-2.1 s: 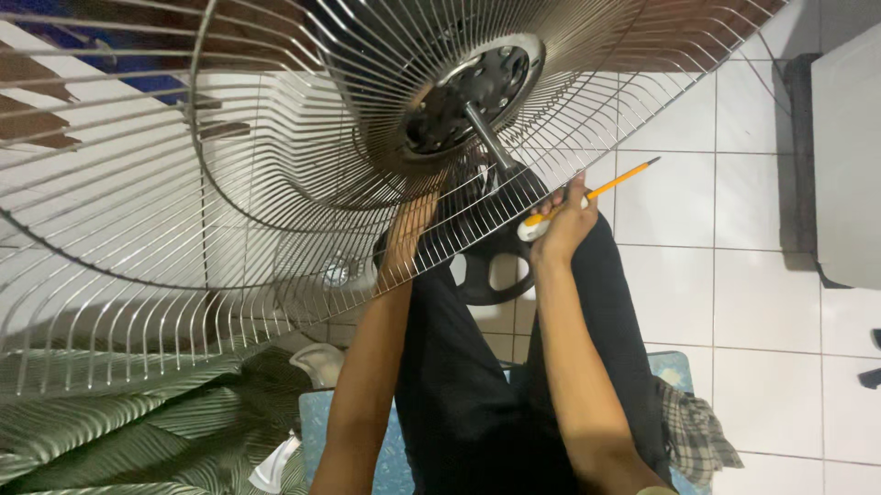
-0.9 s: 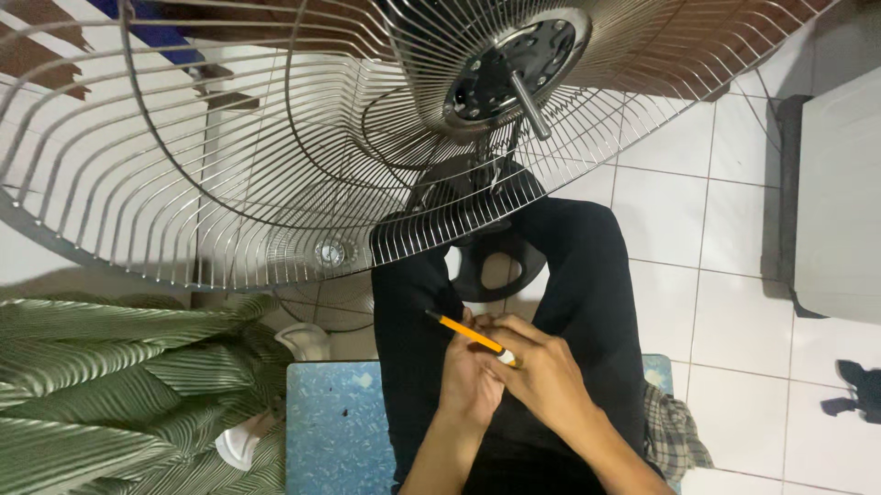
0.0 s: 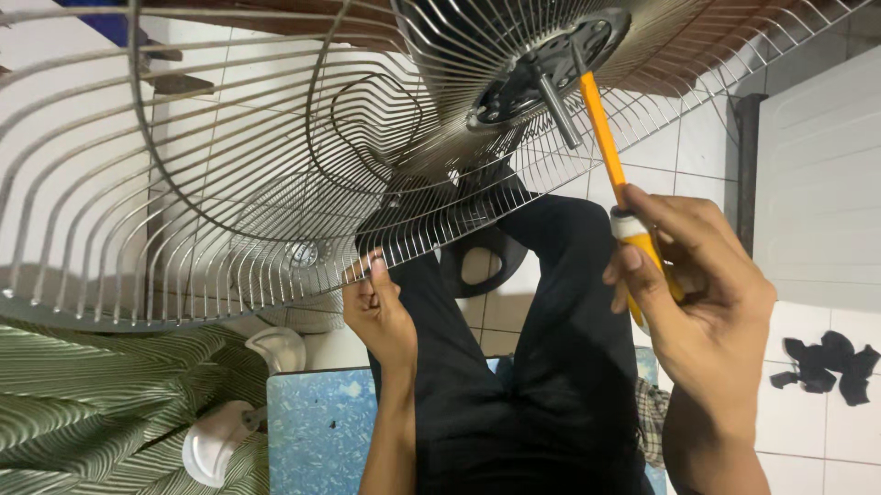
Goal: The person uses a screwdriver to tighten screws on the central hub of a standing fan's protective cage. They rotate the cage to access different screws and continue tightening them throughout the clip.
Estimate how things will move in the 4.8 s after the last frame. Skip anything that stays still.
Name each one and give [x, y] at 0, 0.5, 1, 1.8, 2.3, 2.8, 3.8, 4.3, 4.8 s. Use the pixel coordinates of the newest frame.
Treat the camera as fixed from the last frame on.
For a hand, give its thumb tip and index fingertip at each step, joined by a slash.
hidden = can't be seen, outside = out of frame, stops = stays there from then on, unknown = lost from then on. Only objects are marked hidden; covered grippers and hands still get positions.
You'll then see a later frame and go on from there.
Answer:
orange and white screwdriver: [619, 197] [620, 186] [643, 180] [645, 165] [647, 201] [631, 184] [651, 196] [790, 216] [778, 173]
large wire fan cage with black hub: [454, 117] [457, 113] [451, 100] [453, 90] [471, 94] [480, 87] [497, 90] [507, 88] [506, 90]
left hand: [378, 264]/[379, 254] [380, 264]/[382, 254] [383, 265]/[385, 258] [393, 264]/[399, 259] [389, 259]/[395, 254] [394, 257]/[400, 254] [395, 258]/[399, 251] [373, 250]/[383, 256] [359, 237]/[370, 239]
right hand: [627, 246]/[632, 193] [622, 226]/[629, 170] [689, 198]/[639, 177] [656, 182]/[642, 163] [658, 222]/[637, 176] [634, 224]/[637, 170] [633, 242]/[663, 180] [723, 204]/[761, 192] [732, 155]/[753, 156]

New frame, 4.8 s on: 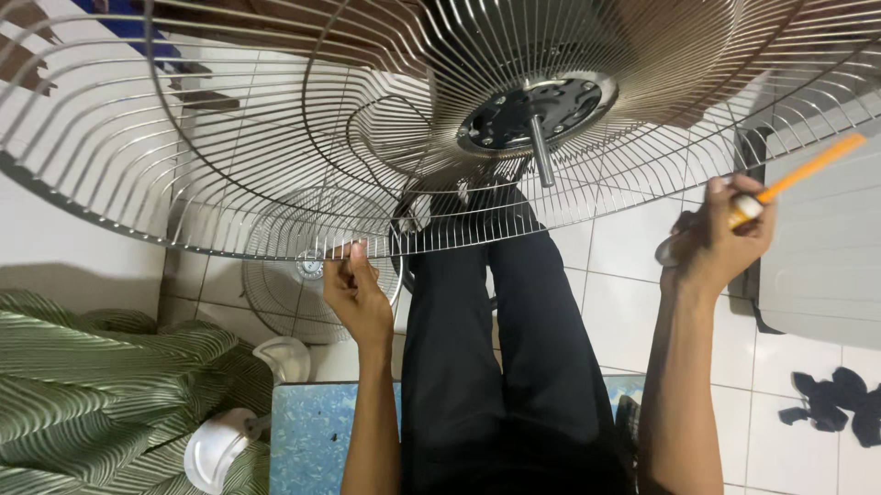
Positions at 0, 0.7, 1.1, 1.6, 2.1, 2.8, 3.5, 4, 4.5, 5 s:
orange and white screwdriver: [757, 202] [756, 189] [752, 187] [755, 195] [750, 210] [742, 217] [738, 219] stops
large wire fan cage with black hub: [502, 117] [491, 111] [492, 118] [491, 136] [481, 145] [477, 134] [473, 129] [476, 123] stops
small silver screw: hidden hidden hidden hidden hidden hidden [469, 277] [486, 205] [500, 190] [503, 181]
left hand: [357, 248]/[368, 251] [358, 246]/[369, 246] [355, 245]/[366, 243] [346, 245]/[358, 266] [344, 238]/[343, 235] [398, 301]/[394, 267] [456, 259]/[479, 278] [495, 218]/[487, 185] [498, 196]/[496, 170] [495, 174]/[494, 160]
right hand: [713, 184]/[734, 186] [722, 160]/[743, 172] [720, 160]/[740, 175] [723, 167]/[739, 183] [727, 175]/[735, 188] [725, 179]/[721, 187] [723, 183]/[716, 192] [726, 184]/[716, 197] [720, 184]/[714, 196] [719, 184]/[715, 195]

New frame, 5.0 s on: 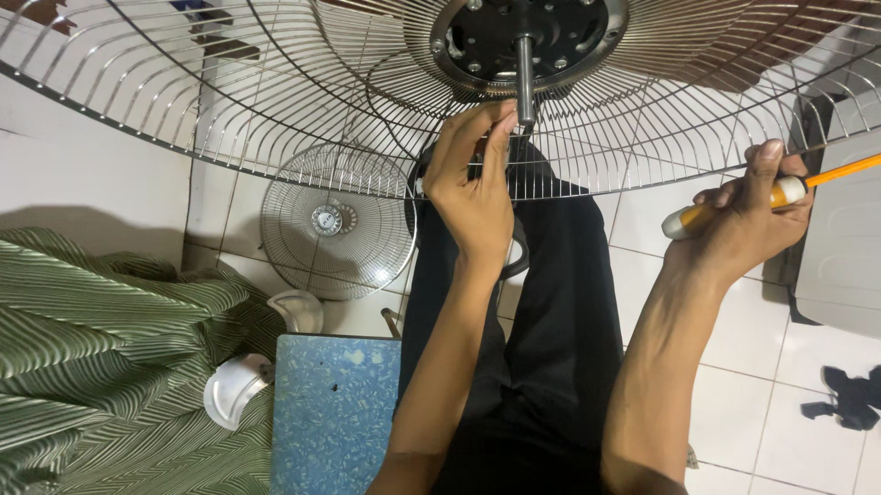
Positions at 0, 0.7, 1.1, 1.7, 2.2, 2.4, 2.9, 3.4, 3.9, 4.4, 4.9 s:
orange and white screwdriver: [790, 190] [784, 196] [786, 199] [787, 198] [778, 202] [774, 204] [762, 207] [759, 208] [680, 212] [599, 209] [600, 208]
large wire fan cage with black hub: [496, 62] [492, 64] [495, 65] [495, 62] [493, 57] [495, 53] [500, 52] [504, 53] [517, 59] [520, 62] [511, 60]
small silver screw: [516, 129] hidden hidden [487, 104] [490, 91] [490, 89] [492, 92] [498, 94] hidden hidden hidden
left hand: [508, 120]/[507, 103] [503, 107]/[504, 93] [506, 110]/[503, 97] [506, 105]/[493, 94] [501, 96]/[495, 86] [500, 95]/[496, 83] [505, 98]/[503, 86] [503, 92]/[498, 79] [516, 102]/[511, 85] [513, 101]/[508, 85] [503, 89]/[495, 78]
right hand: [778, 144]/[772, 158] [776, 149]/[768, 169] [780, 152]/[774, 173] [774, 154]/[776, 176] [764, 160]/[771, 183] [757, 162]/[764, 182] [749, 166]/[753, 184] [750, 168]/[752, 189] [659, 193]/[677, 171] [574, 193]/[587, 188] [571, 197]/[585, 188]

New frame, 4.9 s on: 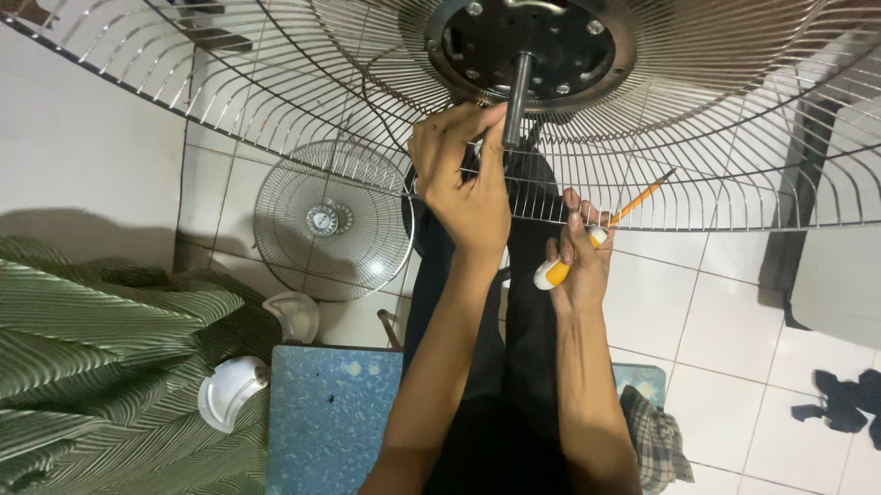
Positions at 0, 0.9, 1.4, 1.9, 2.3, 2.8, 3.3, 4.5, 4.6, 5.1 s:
orange and white screwdriver: [603, 231] [599, 233] [599, 233] [601, 232] [602, 229] [597, 236] [541, 342] [519, 253] stops
large wire fan cage with black hub: [516, 71] [522, 70] [529, 76] [532, 73] [529, 74] [532, 72] [525, 74] [537, 79] stops
left hand: [507, 117]/[499, 106] [512, 117]/[502, 102] [515, 124]/[504, 113] [516, 130]/[498, 116] [416, 204]/[364, 211] [454, 205]/[467, 191] stops
right hand: [573, 218]/[588, 208] [572, 221]/[586, 211] [575, 220]/[588, 214] [577, 218]/[587, 210] [582, 214]/[590, 209] [572, 223]/[583, 211] [514, 377]/[529, 322] [506, 292]/[523, 254] [506, 292]/[521, 254] [506, 295]/[517, 259]

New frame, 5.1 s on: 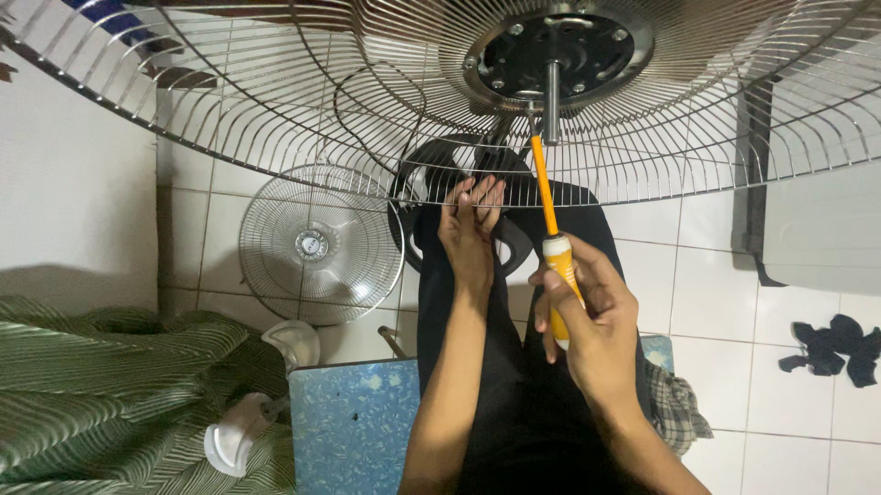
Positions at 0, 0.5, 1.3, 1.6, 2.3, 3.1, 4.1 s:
large wire fan cage with black hub: [533, 71] [536, 71] [534, 71] [536, 69] [532, 65] [537, 58] [542, 52]
right hand: [551, 275]/[552, 241] [577, 268]/[549, 241] [555, 270]/[558, 238] [564, 264]/[553, 244] [556, 282]/[506, 277] [576, 287]/[536, 287] [581, 300]/[570, 277]

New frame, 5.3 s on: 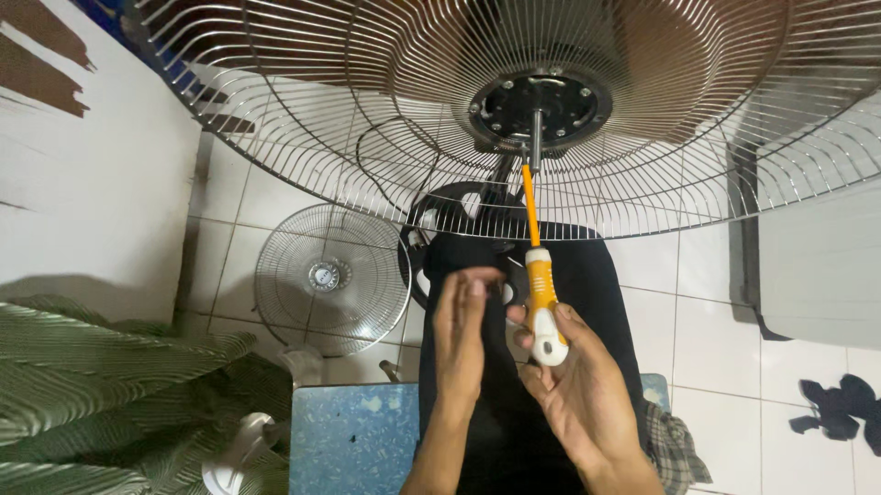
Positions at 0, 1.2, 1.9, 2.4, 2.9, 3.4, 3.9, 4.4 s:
left hand: [475, 286]/[493, 279] [516, 281]/[543, 289] [525, 279]/[549, 275] [522, 279]/[548, 273] [511, 284]/[540, 274] [517, 279]/[550, 279] [526, 281]/[555, 280] [530, 283]/[545, 273]
right hand: [562, 308]/[533, 307] [546, 329]/[528, 314] [532, 329]/[527, 304] [541, 323]/[526, 308] [549, 320]/[526, 310] [558, 327]/[533, 320] [553, 331]/[529, 313] [547, 325]/[538, 307]

